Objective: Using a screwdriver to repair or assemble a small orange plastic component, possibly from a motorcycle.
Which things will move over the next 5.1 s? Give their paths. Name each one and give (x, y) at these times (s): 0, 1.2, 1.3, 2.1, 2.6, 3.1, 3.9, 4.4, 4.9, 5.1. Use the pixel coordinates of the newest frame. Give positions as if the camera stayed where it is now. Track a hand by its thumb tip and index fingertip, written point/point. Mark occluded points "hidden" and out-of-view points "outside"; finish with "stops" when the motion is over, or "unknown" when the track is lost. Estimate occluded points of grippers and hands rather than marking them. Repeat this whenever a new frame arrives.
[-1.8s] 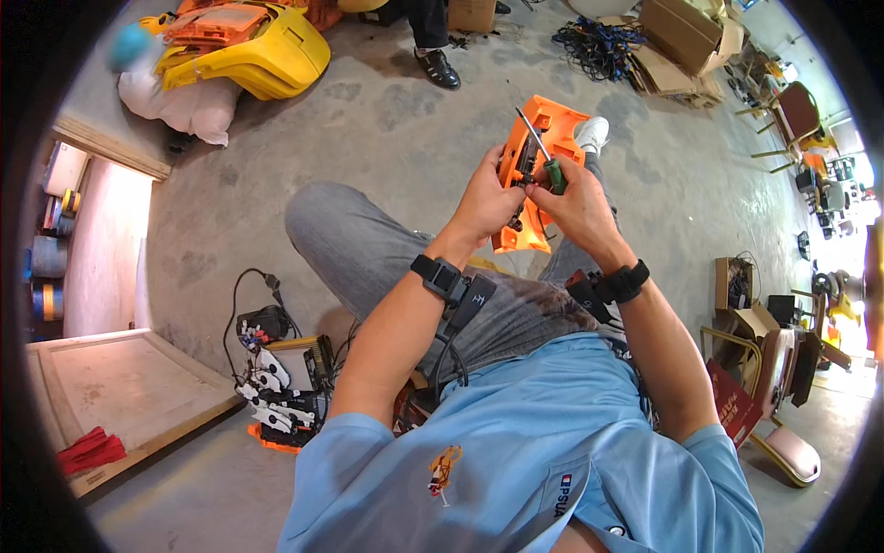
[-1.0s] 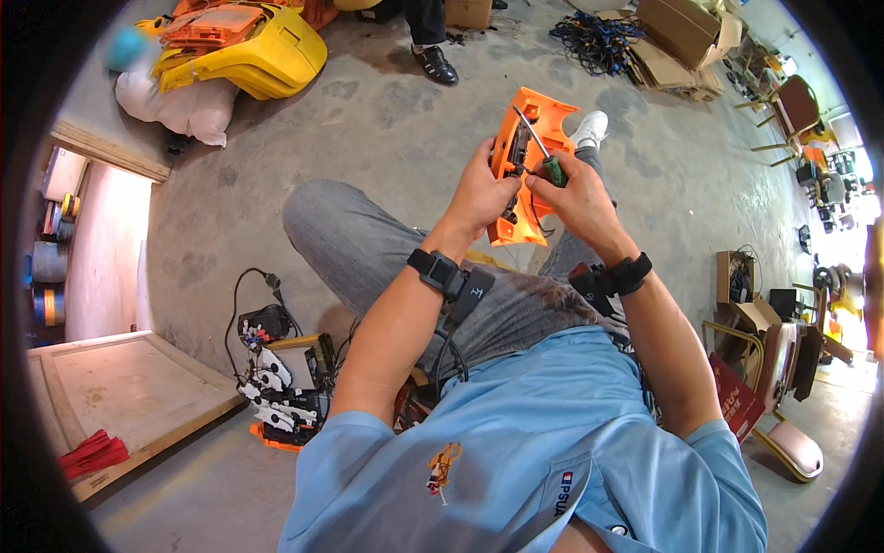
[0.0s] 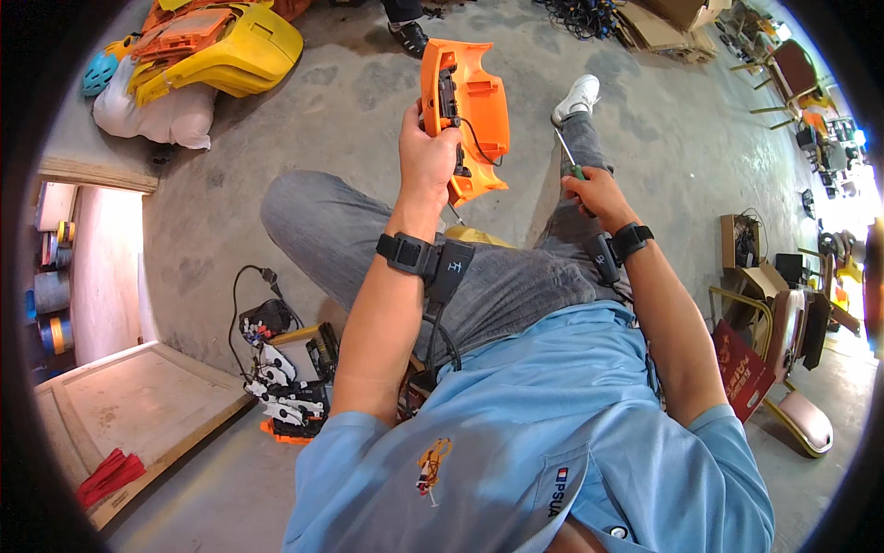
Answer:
orange plastic housing with black insert: (466, 119) (500, 115) (499, 115) (515, 110) (506, 114) (503, 97) (498, 84) (501, 92) (515, 87) (514, 90)
green-handled screwdriver: (573, 165) (551, 201) (551, 201) (545, 201) (537, 194) (537, 191) (543, 179) (530, 178) (537, 188) (535, 184)
left hand: (457, 129)/(442, 102) (477, 133)/(474, 98) (477, 133)/(474, 98) (482, 136)/(479, 94) (482, 143)/(484, 103) (473, 132)/(470, 88) (463, 120)/(469, 97) (474, 132)/(478, 90) (478, 128)/(485, 89) (481, 131)/(488, 96)
right hand: (563, 179)/(566, 188) (567, 220)/(561, 202) (568, 221)/(562, 205) (562, 215)/(551, 214) (550, 213)/(543, 193) (546, 187)/(531, 211) (555, 177)/(545, 197) (536, 189)/(551, 186) (554, 186)/(541, 214) (542, 197)/(551, 197)

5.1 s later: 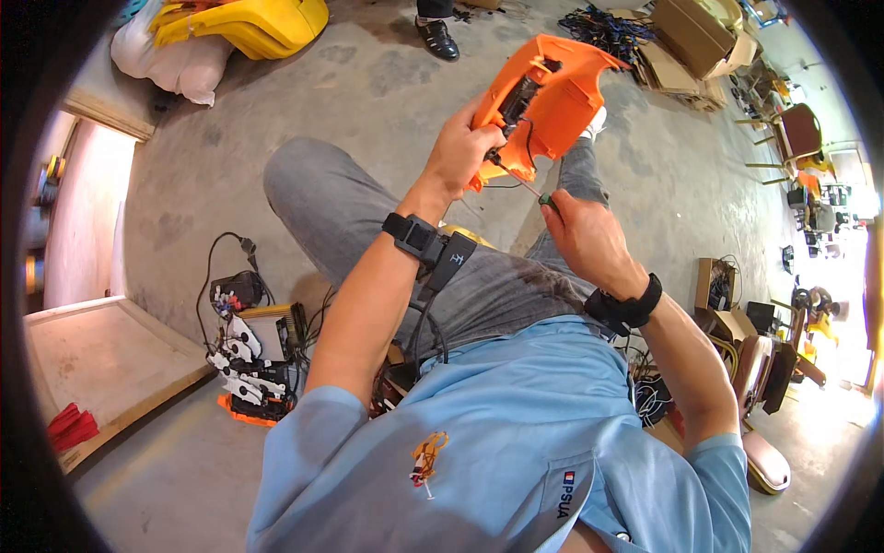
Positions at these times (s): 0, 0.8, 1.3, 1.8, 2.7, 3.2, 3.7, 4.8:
orange plastic housing with black insert: (541, 105) (519, 87) (525, 90) (518, 92) (510, 84) (508, 86) (510, 85) (503, 93)
green-handled screwdriver: (541, 198) (542, 190) (548, 186) (540, 181) stops
left hand: (502, 137)/(515, 106) (479, 121)/(489, 92) (487, 127)/(498, 98) (484, 125)/(493, 101) (475, 120)/(482, 99) (473, 120)/(482, 90) (480, 124)/(484, 97) (470, 129)/(479, 101)
right hand: (547, 211)/(553, 212) (555, 198)/(538, 214) (579, 180)/(562, 199) (550, 200)/(555, 183) (567, 182)/(583, 167) (573, 182)/(587, 164) (579, 187)/(587, 173) (569, 189)/(578, 174)

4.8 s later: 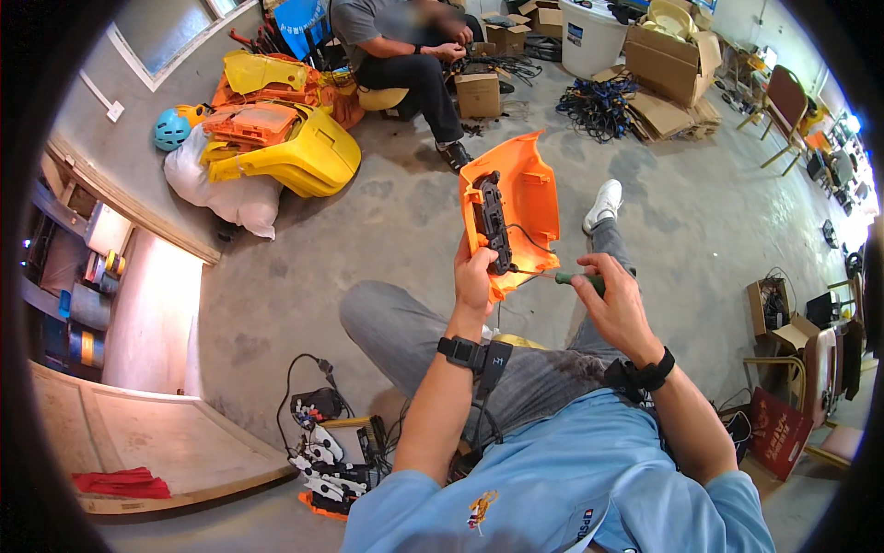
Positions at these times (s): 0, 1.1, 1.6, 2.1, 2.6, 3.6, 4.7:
orange plastic housing with black insert: (510, 214) (517, 219) (516, 214) (511, 207) (515, 214) (516, 213) (528, 210)
left hand: (492, 252)/(493, 226) (498, 257)/(500, 225) (497, 253)/(498, 226) (496, 246)/(500, 220) (497, 251)/(501, 227) (504, 247)/(504, 228) (511, 241)/(509, 226)

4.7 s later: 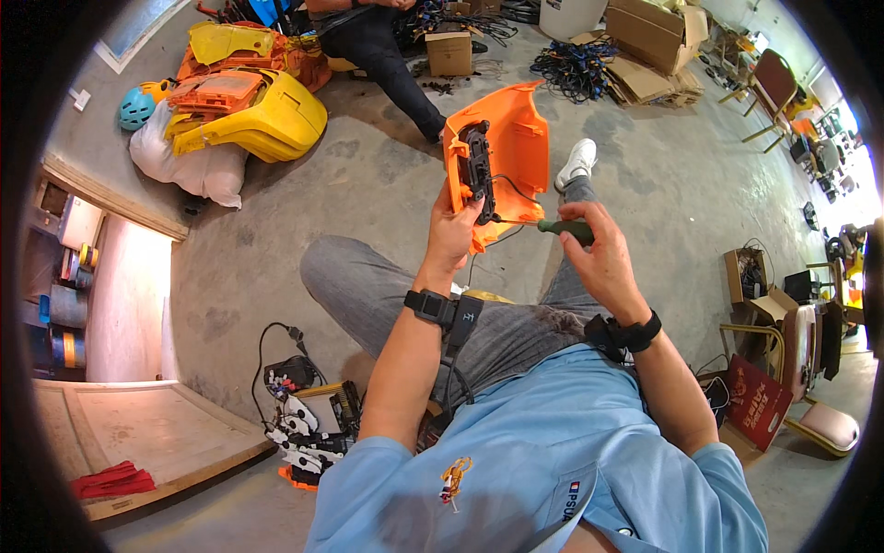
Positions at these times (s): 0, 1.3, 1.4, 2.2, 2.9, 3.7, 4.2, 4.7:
orange plastic housing with black insert: (497, 160) (521, 163) stops
left hand: (479, 192)/(478, 177) (498, 202)/(498, 180) stops
right hand: (566, 232)/(567, 210) (517, 222)/(525, 237) (517, 223)/(523, 237) (516, 221)/(520, 236) stops

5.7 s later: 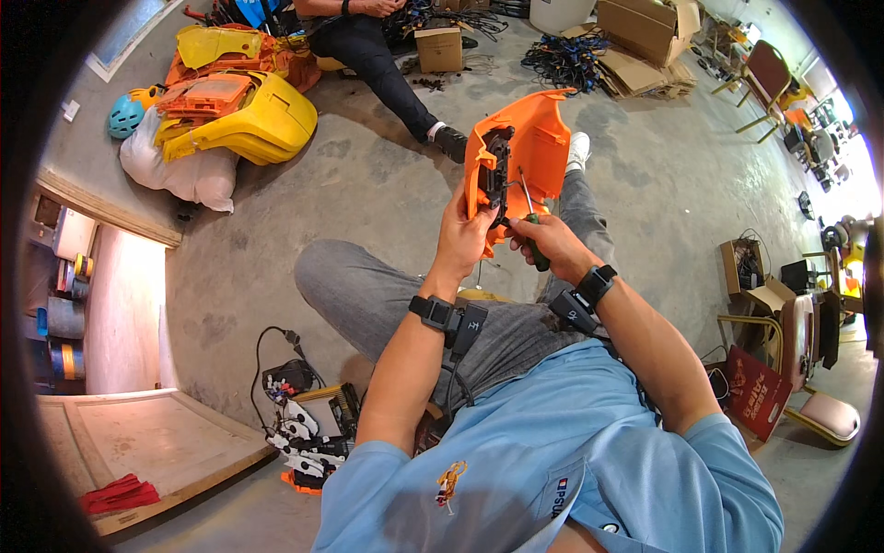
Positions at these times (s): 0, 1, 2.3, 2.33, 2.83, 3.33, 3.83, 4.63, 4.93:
green-handled screwdriver: (532, 213) (532, 212) (542, 205) (544, 202) (541, 206) (546, 207) (541, 226) (547, 222) (572, 218)
left hand: (496, 200)/(496, 186) (496, 201)/(496, 185) (508, 221)/(512, 203) (508, 219)/(511, 203) (503, 216)/(499, 198) (502, 218)/(498, 190) (490, 211)/(484, 188) stops
right hand: (509, 223)/(512, 237) (508, 227)/(513, 238) (520, 214)/(522, 230) (520, 212)/(523, 229) (524, 211)/(519, 224) (516, 225)/(519, 232) (521, 247)/(527, 252) (545, 243)/(546, 244) (579, 242)/(577, 220)

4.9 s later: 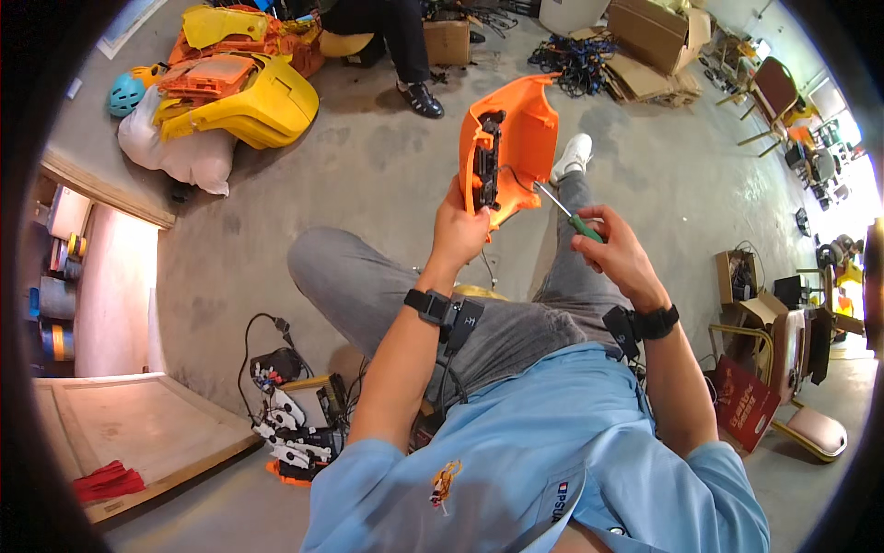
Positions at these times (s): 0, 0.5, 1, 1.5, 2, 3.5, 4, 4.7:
orange plastic housing with black insert: (508, 147) (522, 153) (527, 155) (532, 156) (530, 156) (524, 151) stops
green-handled screwdriver: (572, 217) (573, 181) (577, 181) (582, 182) (585, 185) (589, 173) stops
right hand: (579, 241)/(577, 219) (588, 203)/(577, 178) (594, 200)/(579, 180) (608, 199)/(585, 179) (597, 209)/(587, 181) (627, 190)/(622, 176) (628, 189)/(625, 174) (624, 194)/(615, 183)

